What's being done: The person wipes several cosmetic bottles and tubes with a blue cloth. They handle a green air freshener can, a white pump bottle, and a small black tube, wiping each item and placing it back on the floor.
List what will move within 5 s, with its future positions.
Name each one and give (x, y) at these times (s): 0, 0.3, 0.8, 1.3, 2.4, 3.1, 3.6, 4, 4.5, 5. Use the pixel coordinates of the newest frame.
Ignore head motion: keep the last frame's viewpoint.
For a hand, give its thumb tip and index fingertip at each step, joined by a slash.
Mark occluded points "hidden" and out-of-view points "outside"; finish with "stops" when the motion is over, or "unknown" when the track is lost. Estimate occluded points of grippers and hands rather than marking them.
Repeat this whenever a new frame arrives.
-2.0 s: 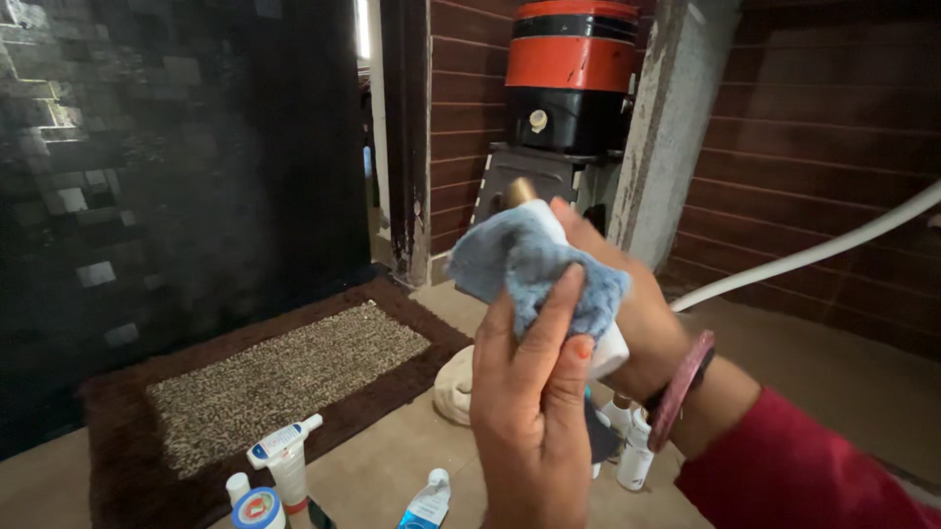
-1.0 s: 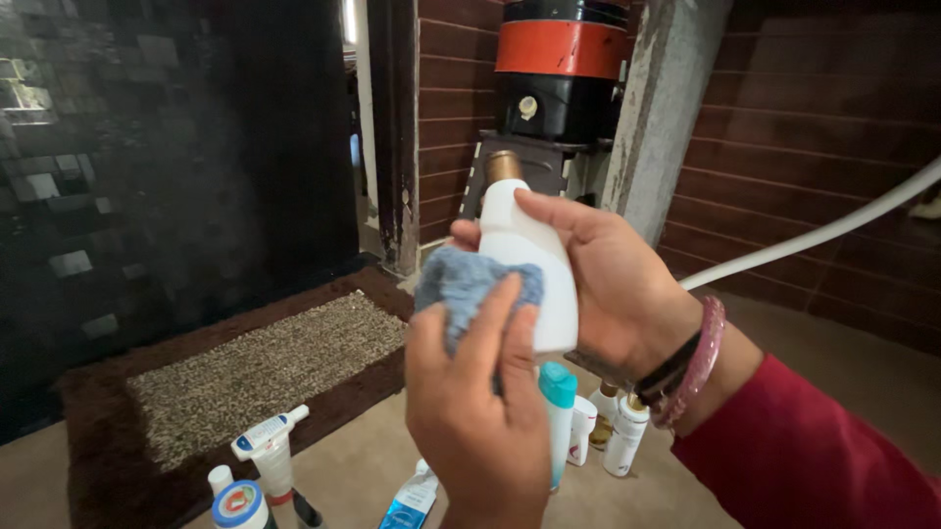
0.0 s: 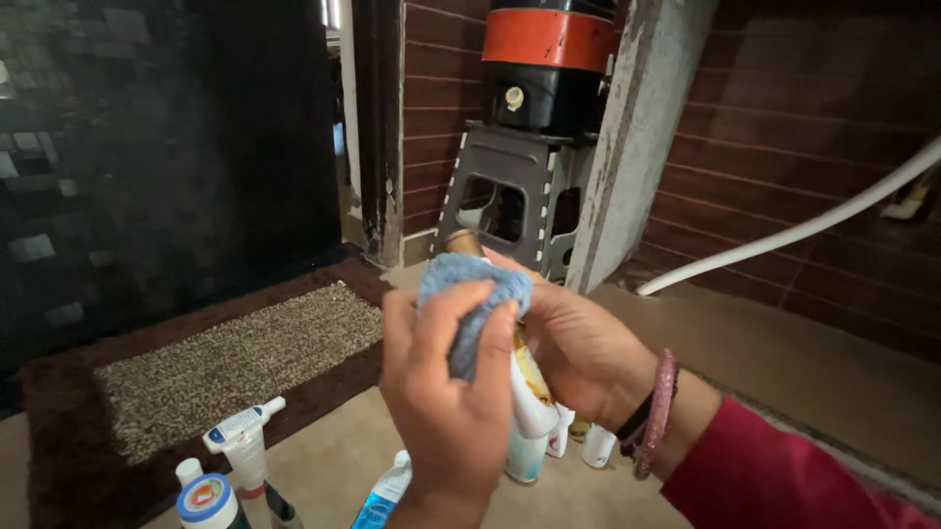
blue cloth: (470, 294) (544, 315) (483, 300) (495, 292) (537, 322) (657, 302) (768, 296) (764, 362) (818, 328) (909, 389)
white bottle with gold cap: (515, 360) (542, 256) (515, 316) hidden (536, 289) (672, 386) (761, 280) (753, 294) (884, 236) (933, 203)
left hand: (507, 314)/(487, 294) (594, 357)/(574, 325) (513, 336)/(504, 299) (560, 345)/(546, 306) (566, 335)/(540, 297) (681, 339)/(679, 305) (782, 320)/(782, 287) (740, 282)/(726, 252) (795, 226)/(794, 201) (858, 251)/(866, 235)
right hand: (492, 271)/(460, 248) (536, 199)/(513, 234) (494, 245)/(460, 283) (512, 247)/(486, 279) (550, 260)/(512, 301) (690, 318)/(643, 327) (793, 298)/(727, 292) (807, 263)/(756, 274) (910, 234)/(851, 194) (931, 200)/(891, 173)

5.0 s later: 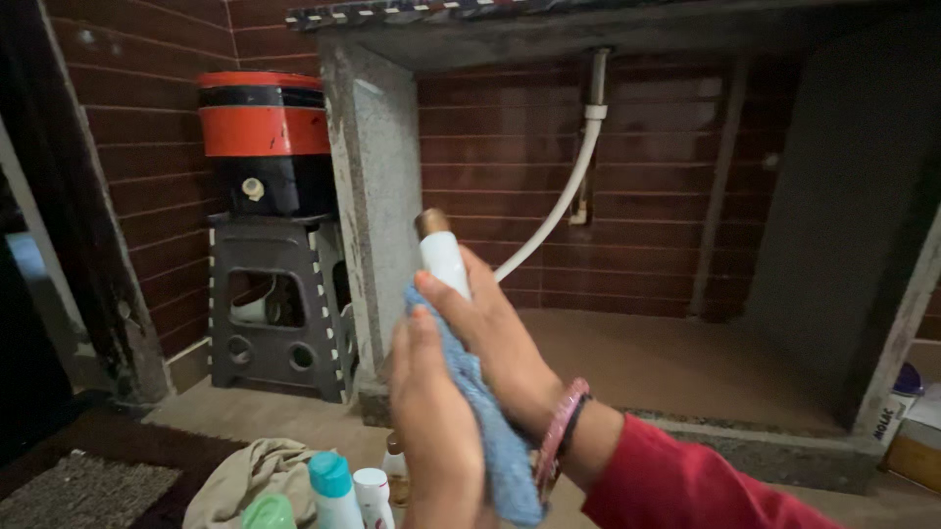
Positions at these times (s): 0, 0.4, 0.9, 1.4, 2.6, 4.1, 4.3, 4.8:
blue cloth: (478, 404) (463, 413) (455, 464) (382, 495) (302, 452) (67, 432) (77, 509) (220, 441)
white bottle with gold cap: (445, 272) (435, 282) (362, 322) (294, 358) (238, 339) outside (93, 441) (228, 389)
left hand: (413, 319)/(436, 295) (393, 291)/(443, 275) (376, 327)/(406, 308) (341, 356)/(381, 353) (255, 411)/(283, 390) (64, 453)/(150, 397) (69, 455)/(162, 395) (182, 414)/(253, 398)
right hand: (425, 279)/(432, 249) (417, 292)/(430, 247) (343, 368)/(357, 261) (263, 434)/(292, 310) (192, 365)/(251, 347) outside/(17, 487) (101, 419)/(117, 403) (200, 387)/(233, 370)

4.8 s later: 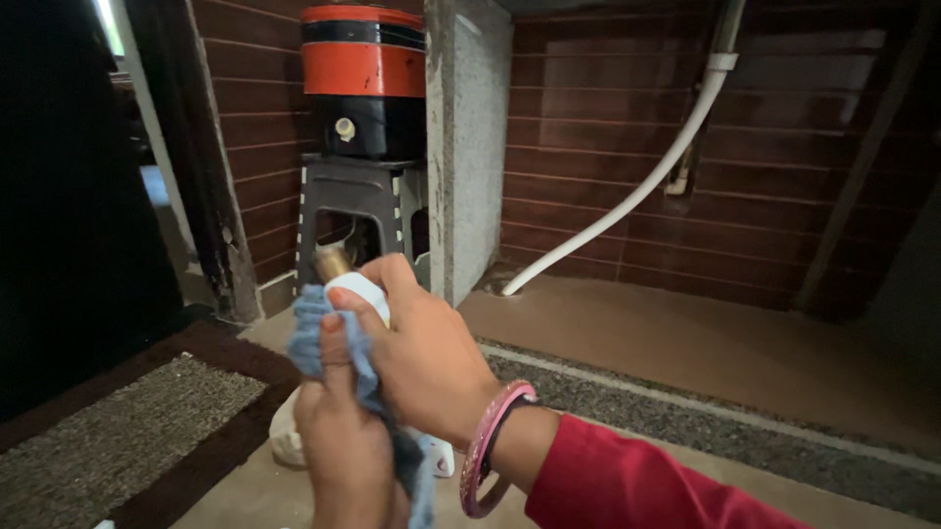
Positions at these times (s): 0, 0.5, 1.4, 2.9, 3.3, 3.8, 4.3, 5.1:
blue cloth: (346, 353) (303, 326) (373, 308) (332, 354) (378, 383) (422, 430) (444, 440) (384, 395)
white bottle with gold cap: (360, 301) (370, 319) (364, 240) (331, 292) (426, 417) (469, 486) (472, 500) (460, 491)
left hand: (318, 318)/(374, 318) (321, 334)/(356, 327) (350, 324)/(290, 261) (343, 340)/(349, 315) (392, 412)/(384, 402) (426, 456)/(415, 445) (438, 464)/(422, 442) (392, 376)/(384, 342)
right hand: (339, 294)/(362, 285) (337, 271)/(318, 261) (361, 178)/(343, 232) (303, 298)/(315, 264) (411, 404)/(410, 376) (465, 475)/(463, 444) (471, 486)/(474, 463) (390, 403)/(395, 360)

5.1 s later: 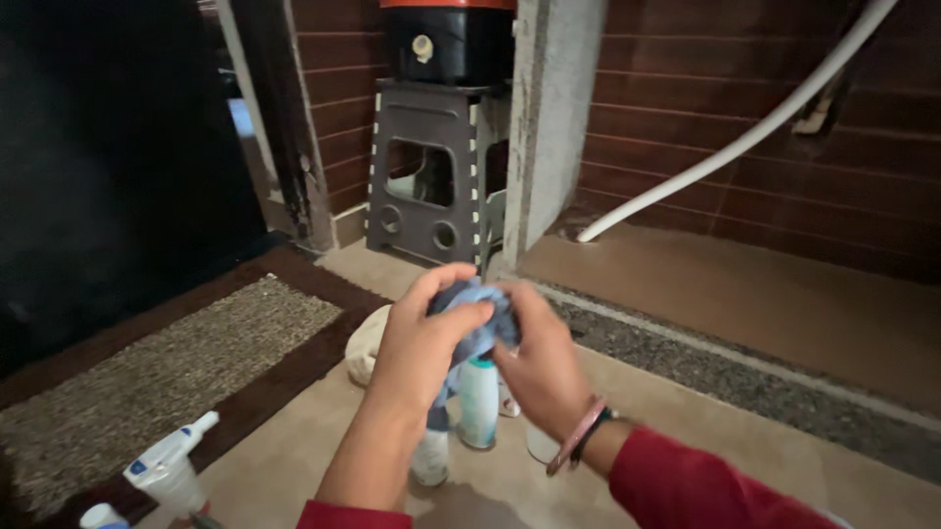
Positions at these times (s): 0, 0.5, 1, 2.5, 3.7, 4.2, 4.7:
blue cloth: (473, 326) (277, 355) (70, 405) (191, 365) (253, 237) (331, 215) (331, 376)
black and grey BB tube: hidden hidden outside (218, 295) (203, 158) (128, 281) (240, 291)
left hand: (486, 307)/(475, 271) (286, 325)/(274, 293) (69, 367)/(60, 334) (198, 305)/(201, 297) (275, 242)/(272, 188) (192, 261)/(283, 226) (260, 301)/(309, 279)
right hand: (479, 336)/(486, 291) (300, 394)/(313, 286) (213, 491)/(221, 410) (258, 223)/(269, 236) (259, 188)/(269, 143) (212, 319)/(169, 234) (254, 275)/(272, 220)

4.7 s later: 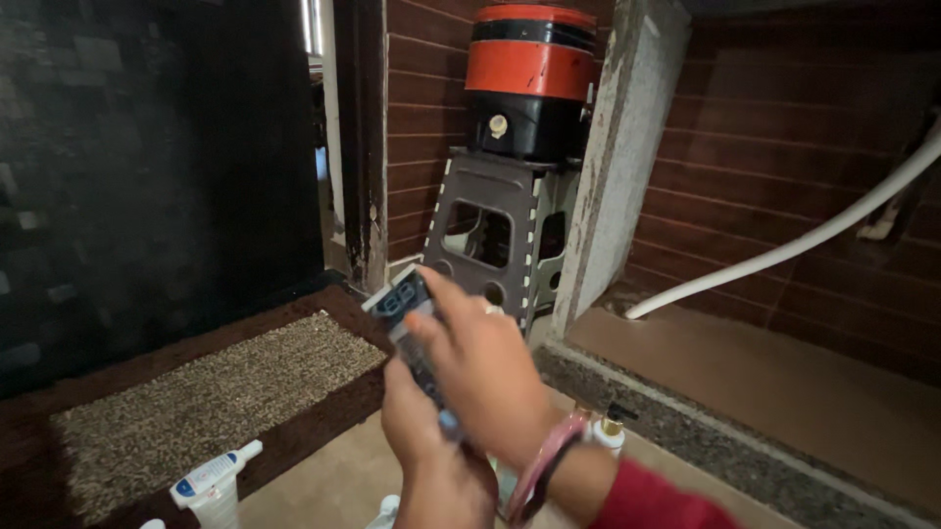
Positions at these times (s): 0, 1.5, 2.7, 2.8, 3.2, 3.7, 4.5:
blue cloth: (448, 422) (451, 329) (454, 341) (434, 337) (433, 324) (438, 334) (675, 387)
black and grey BB tube: (418, 341) (511, 362) (520, 382) (508, 378) (520, 352) (531, 309) (675, 302)
left hand: (398, 346)/(436, 331) (464, 316)/(441, 319) (463, 354)/(444, 336) (452, 344)/(433, 330) (440, 317)/(440, 305) (429, 314)/(420, 314) (698, 379)/(672, 369)
right hand: (414, 326)/(423, 280) (509, 320)/(476, 320) (500, 379)/(512, 373) (493, 383)/(502, 376) (498, 373)/(487, 382) (536, 314)/(516, 320) (678, 286)/(642, 282)

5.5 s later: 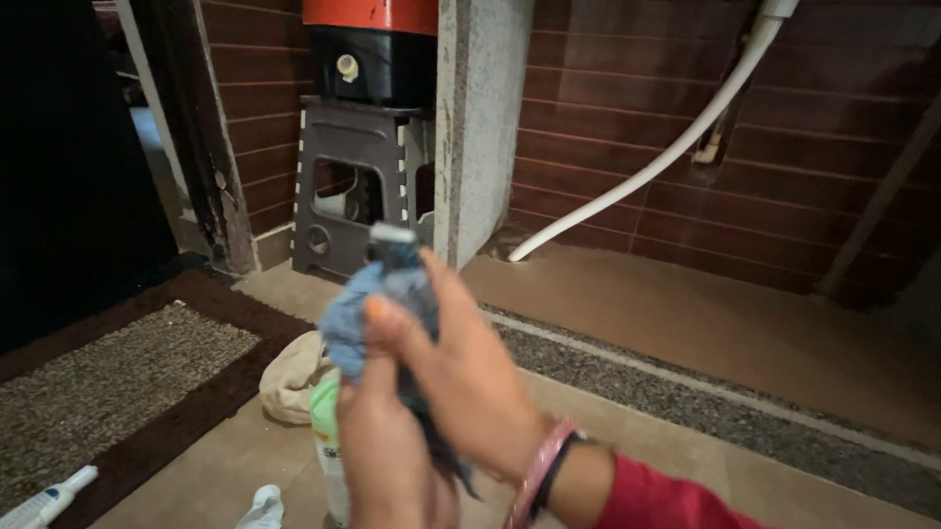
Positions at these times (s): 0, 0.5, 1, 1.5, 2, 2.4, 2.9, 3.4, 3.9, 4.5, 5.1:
blue cloth: (375, 316) (378, 361) (374, 343) (395, 323) (395, 323) (411, 314) (412, 323) (441, 334) (458, 335) (436, 328) (503, 350)
black and grey BB tube: (404, 279) (394, 273) (399, 251) (435, 296) (431, 384) (442, 382) (453, 374) (474, 396) (468, 382) (455, 428) (473, 325)
left hand: (360, 313)/(411, 304) (366, 308)/(406, 308) (370, 295)/(388, 296) (398, 364)/(394, 310) (413, 354)/(398, 306) (436, 341)/(412, 306) (422, 363)/(411, 315) (454, 380)/(446, 330) (496, 373)/(459, 323) (439, 349)/(431, 319) (505, 366)/(491, 334)
right hand: (381, 301)/(422, 243) (375, 287)/(385, 287) (416, 280)/(405, 264) (467, 295)/(434, 303) (435, 343)/(408, 342) (458, 354)/(427, 349) (471, 345)/(444, 374) (487, 354)/(452, 360) (490, 355)/(444, 353) (462, 379)/(420, 373) (500, 347)/(468, 352)

